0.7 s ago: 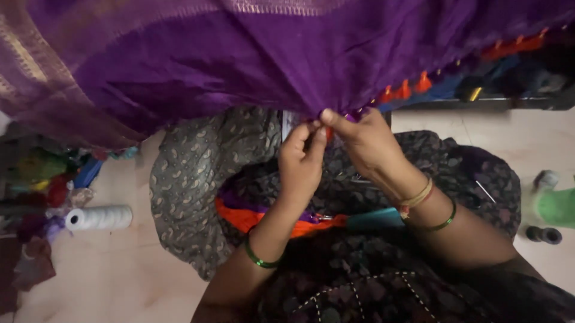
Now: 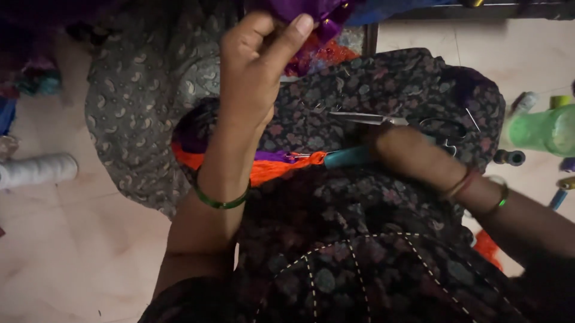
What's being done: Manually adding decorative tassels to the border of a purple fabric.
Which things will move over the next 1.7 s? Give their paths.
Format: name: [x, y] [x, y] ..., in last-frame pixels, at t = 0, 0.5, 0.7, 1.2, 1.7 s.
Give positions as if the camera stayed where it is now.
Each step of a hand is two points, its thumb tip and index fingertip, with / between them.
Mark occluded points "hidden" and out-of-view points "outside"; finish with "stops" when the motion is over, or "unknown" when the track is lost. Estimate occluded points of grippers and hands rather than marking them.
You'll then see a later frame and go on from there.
purple fabric with tasseled border: [301, 13] [289, 12] [288, 13] [286, 5] outside
teal comb: [364, 155] [368, 160] [369, 159] [426, 51] [359, 104]
left hand: [303, 27]/[290, 58] [296, 23]/[289, 47] [304, 17]/[300, 31] [294, 26]/[284, 43] [295, 15]/[280, 47]
right hand: [373, 149]/[371, 143] [372, 155]/[371, 130] [381, 165]/[376, 151] [405, 76]/[407, 61] [372, 92]/[365, 83]

